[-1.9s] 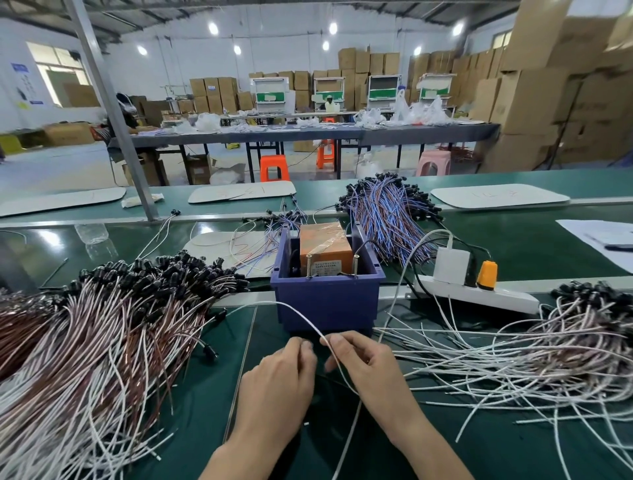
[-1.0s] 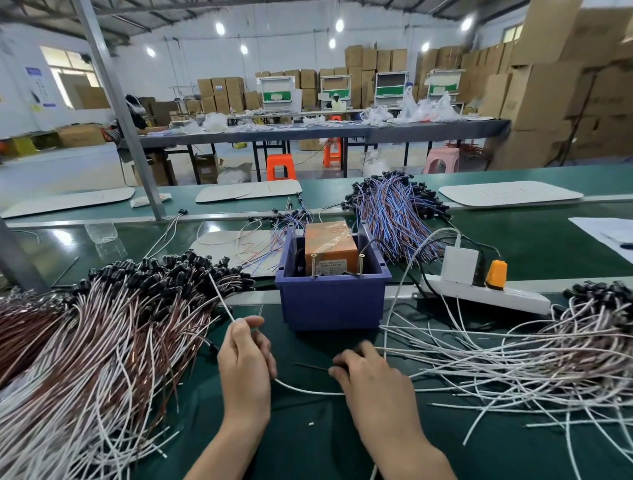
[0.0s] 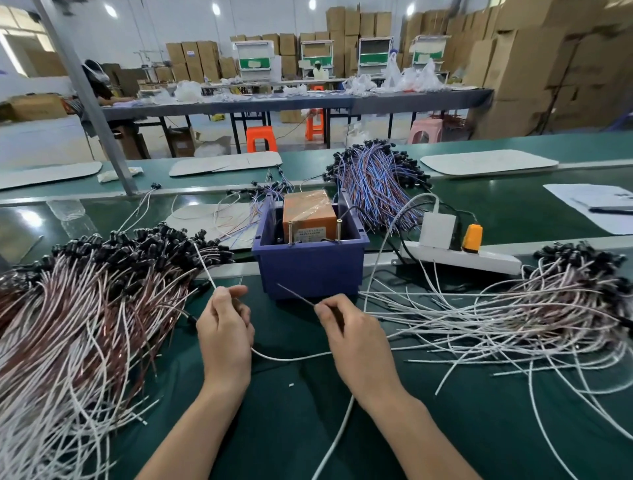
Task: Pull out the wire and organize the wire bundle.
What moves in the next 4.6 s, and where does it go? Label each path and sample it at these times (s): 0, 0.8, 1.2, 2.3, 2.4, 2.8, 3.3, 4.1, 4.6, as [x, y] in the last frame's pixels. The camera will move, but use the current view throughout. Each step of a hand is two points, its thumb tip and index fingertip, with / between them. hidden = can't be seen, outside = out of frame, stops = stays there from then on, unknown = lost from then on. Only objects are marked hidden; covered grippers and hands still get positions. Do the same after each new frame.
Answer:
white and brown wire with black lamp: [307, 357] [319, 355] [318, 355] [319, 357] [318, 356] [320, 359] [320, 359] [320, 359] [332, 356]
left hand: [220, 289]/[247, 293] [238, 296]/[249, 276] [239, 295]/[244, 269] [244, 292]/[253, 289] [244, 293]/[253, 289] [251, 295]/[261, 290] [253, 295]/[265, 291] [249, 293]/[260, 286] [316, 318]/[321, 281]
right hand: [319, 305]/[317, 315] [375, 279]/[362, 283] [376, 279]/[362, 284] [370, 281]/[360, 278] [369, 280]/[358, 276] [362, 280]/[358, 273] [358, 281]/[352, 276] [356, 280]/[349, 276] [355, 279]/[328, 282]

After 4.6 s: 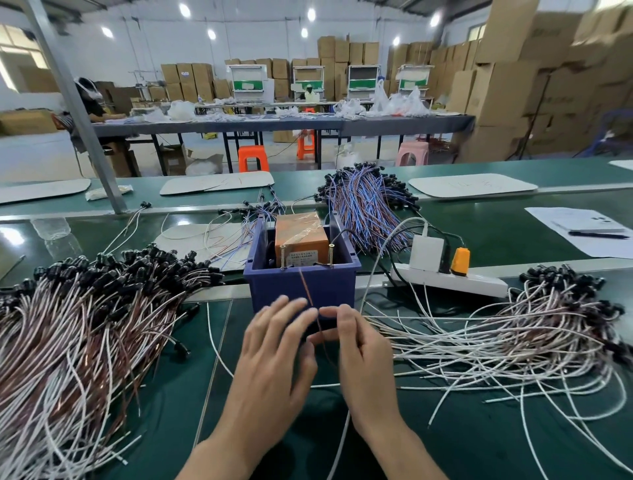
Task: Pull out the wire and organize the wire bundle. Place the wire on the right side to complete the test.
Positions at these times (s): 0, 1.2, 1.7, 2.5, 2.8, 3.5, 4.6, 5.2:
white and brown wire with black lamp: [324, 386] [360, 362] [348, 308] hidden hidden hidden hidden hidden
white and brown wire with black lamp: hidden hidden hidden hidden hidden [190, 326] [212, 311] [342, 363]
left hand: [308, 345]/[313, 307] [335, 366]/[336, 368] [334, 322]/[342, 318] [351, 291]/[371, 304] [203, 348]/[173, 331] [181, 350]/[175, 351] [209, 317]/[212, 314] [348, 361]/[352, 355]
right hand: [347, 306]/[320, 308] [445, 295]/[426, 318] [423, 300]/[442, 265] [470, 310]/[495, 269] [340, 318]/[342, 280] [345, 325]/[335, 302] [346, 328]/[334, 308] [371, 297]/[345, 316]

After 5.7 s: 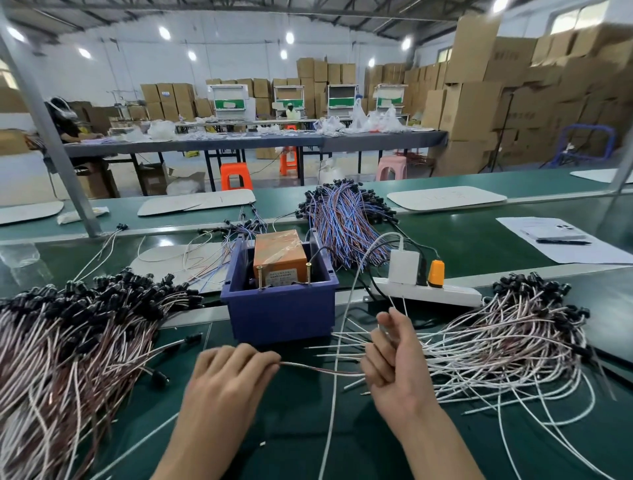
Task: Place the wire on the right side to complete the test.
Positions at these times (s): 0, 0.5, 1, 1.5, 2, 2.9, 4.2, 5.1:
white and brown wire with black lamp: [312, 368] [277, 359] [276, 351] [288, 400] [297, 395] [297, 402] [294, 403] [292, 404]
left hand: [274, 362]/[273, 357] [267, 361]/[270, 340] [212, 331]/[243, 324] [197, 348]/[203, 325] [200, 341]/[206, 323] [230, 346]/[246, 334] stops
right hand: [388, 308]/[375, 319] [278, 364]/[264, 363] [281, 362]/[269, 355] [317, 336]/[300, 329] [348, 325]/[341, 320] [326, 334]/[334, 303] [314, 337]/[317, 308] [315, 336]/[316, 307]

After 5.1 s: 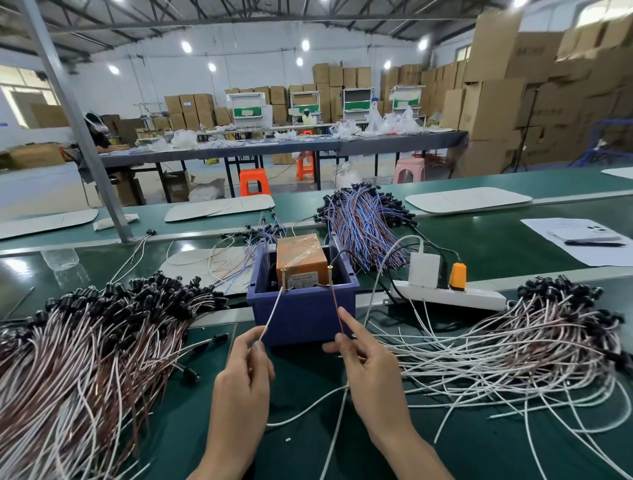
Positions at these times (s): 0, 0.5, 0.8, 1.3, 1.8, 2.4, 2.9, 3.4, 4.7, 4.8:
white and brown wire with black lamp: [316, 403] [316, 402] [318, 401] [324, 405] [385, 394] [427, 305] hidden hidden hidden hidden
white and brown wire with black lamp: [178, 353] [178, 353] [178, 353] [178, 353] [178, 353] [178, 353] [178, 353] [166, 357] [209, 325] [250, 354]
left hand: [259, 346]/[272, 335] [259, 346]/[273, 335] [255, 344]/[267, 333] [288, 361]/[287, 322] [361, 397]/[358, 396] [426, 312]/[431, 314] [422, 336]/[430, 321] [208, 374]/[204, 361] [226, 353]/[219, 323] [275, 366]/[277, 335]
right hand: [337, 337]/[338, 309] [336, 337]/[339, 308] [336, 338]/[337, 307] [375, 321]/[352, 319] [479, 323]/[471, 313] [496, 340]/[537, 311] [460, 334]/[483, 296] [283, 380]/[264, 349] [331, 342]/[320, 328] [340, 326]/[320, 322]

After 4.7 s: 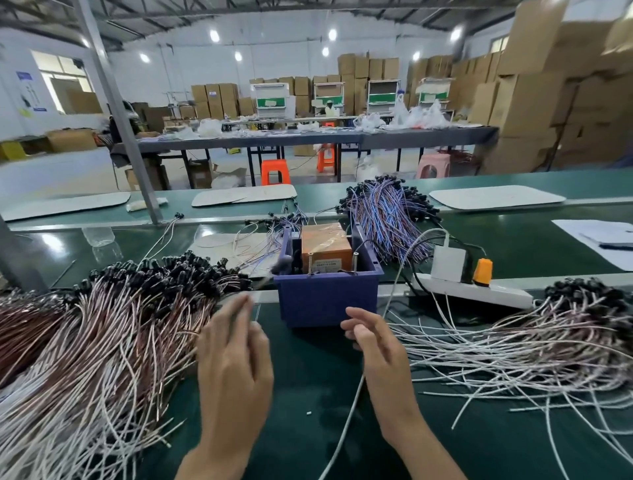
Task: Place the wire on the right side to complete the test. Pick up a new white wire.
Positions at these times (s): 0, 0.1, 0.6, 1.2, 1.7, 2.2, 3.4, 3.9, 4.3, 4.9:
white and brown wire with black lamp: [237, 302] [275, 331] [341, 367] [309, 347] [320, 315] [320, 371] [323, 361] [324, 364] [322, 364] [320, 358]
left hand: [256, 326]/[249, 299] [301, 342]/[303, 314] [337, 372]/[339, 364] [297, 343]/[298, 334] [286, 322]/[306, 318] [244, 311]/[243, 351] [263, 303]/[254, 333] [268, 305]/[255, 334] [269, 306]/[255, 335] [233, 315]/[239, 299]
right hand: [354, 324]/[344, 310] [365, 310]/[345, 305] [420, 305]/[408, 312] [318, 353]/[310, 334] [337, 338]/[329, 330] [348, 333]/[337, 322] [369, 302]/[364, 293] [370, 304]/[366, 296] [368, 306]/[370, 291] [379, 305]/[373, 295]

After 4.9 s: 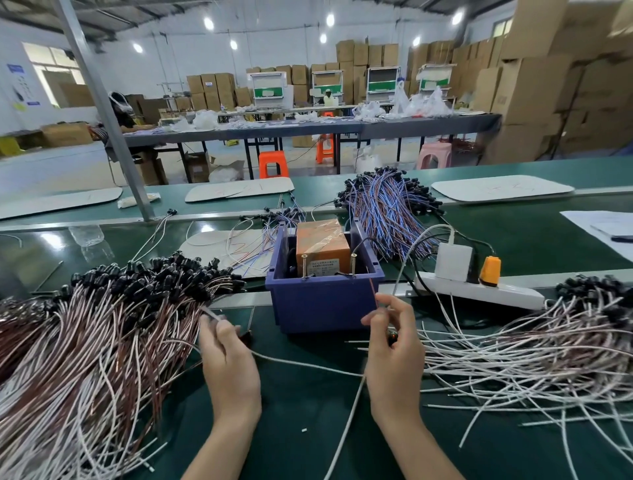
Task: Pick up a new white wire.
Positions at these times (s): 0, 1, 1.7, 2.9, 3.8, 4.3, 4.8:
white and brown wire with black lamp: [316, 367] [374, 400] [437, 307] hidden hidden hidden hidden
white and brown wire with black lamp: [193, 367] [193, 367] [193, 367] [206, 355] [258, 418] [311, 365] [295, 349]
left hand: [222, 323]/[229, 306] [386, 409]/[381, 395] [442, 316]/[436, 309] [223, 380]/[220, 383] [340, 396]/[356, 380] [270, 357]/[272, 346] [281, 357]/[285, 330]
right hand: [379, 311]/[373, 300] [435, 318]/[381, 316] [576, 343]/[602, 323] [317, 362]/[301, 340] [368, 326]/[345, 325] [396, 321]/[376, 318] [310, 371]/[297, 366]

